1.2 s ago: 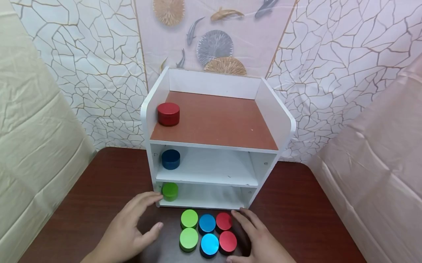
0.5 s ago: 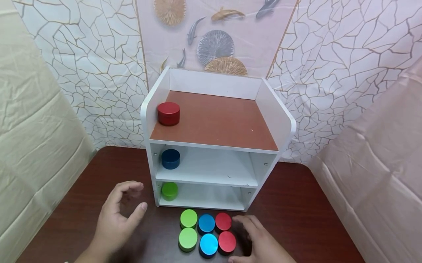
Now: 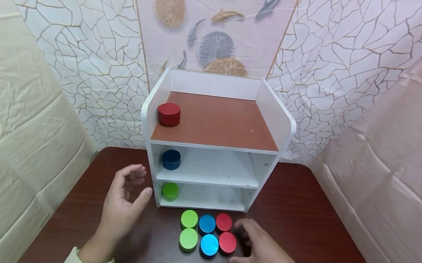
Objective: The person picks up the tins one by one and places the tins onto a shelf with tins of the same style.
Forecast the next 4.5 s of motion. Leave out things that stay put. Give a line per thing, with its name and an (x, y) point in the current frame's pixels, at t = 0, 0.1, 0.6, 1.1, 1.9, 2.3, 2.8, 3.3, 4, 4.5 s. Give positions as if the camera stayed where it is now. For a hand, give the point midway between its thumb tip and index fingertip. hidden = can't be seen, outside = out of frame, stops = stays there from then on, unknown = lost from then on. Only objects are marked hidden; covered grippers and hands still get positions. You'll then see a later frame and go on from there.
left hand: (151, 176) (152, 173) (155, 163) (156, 156) (156, 152) stops

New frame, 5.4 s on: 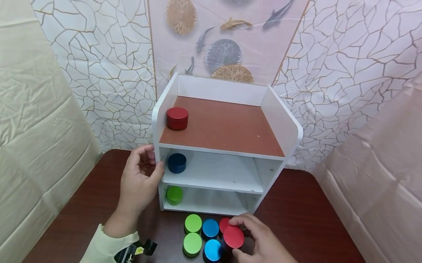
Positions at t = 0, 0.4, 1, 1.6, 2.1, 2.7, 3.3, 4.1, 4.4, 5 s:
round red tin: (233, 238) (233, 231) (237, 218) (237, 202) (235, 185) (233, 157) (226, 134) (222, 128) stops
right hand: (233, 235) (234, 230) (238, 217) (239, 201) (236, 184) (235, 153) (230, 130) (225, 122) stops

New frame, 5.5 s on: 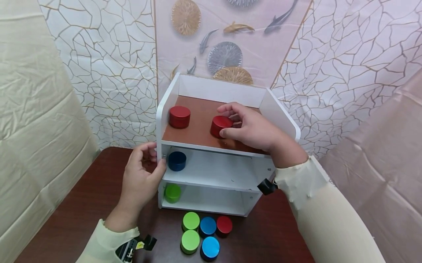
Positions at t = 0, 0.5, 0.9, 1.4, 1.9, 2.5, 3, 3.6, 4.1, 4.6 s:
right hand: (224, 122) (227, 120) (232, 119) (239, 123) (245, 129) (248, 142) (255, 152) (258, 170) (255, 181) (249, 192)

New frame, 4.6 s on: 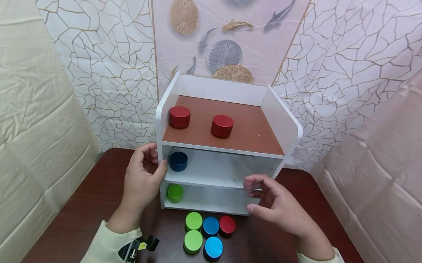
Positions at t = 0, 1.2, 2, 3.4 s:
right hand: (251, 192) (241, 208) (236, 212) (231, 219)

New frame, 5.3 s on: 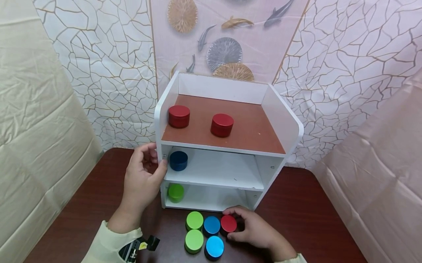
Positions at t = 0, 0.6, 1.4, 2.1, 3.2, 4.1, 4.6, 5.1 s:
round red tin: (228, 224) (229, 225) (230, 222) (231, 221) (236, 217) (247, 206) (254, 193) (259, 178)
right hand: (229, 223) (229, 222) (231, 220) (233, 218) (238, 215) (248, 205) (256, 193) (261, 178)

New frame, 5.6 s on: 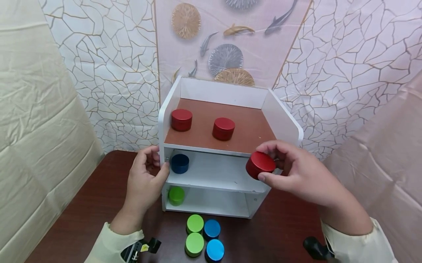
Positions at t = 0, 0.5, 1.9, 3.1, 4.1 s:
round red tin: (260, 166) (260, 153) (252, 133) stops
right hand: (260, 165) (260, 152) (252, 127) (251, 129) (248, 128)

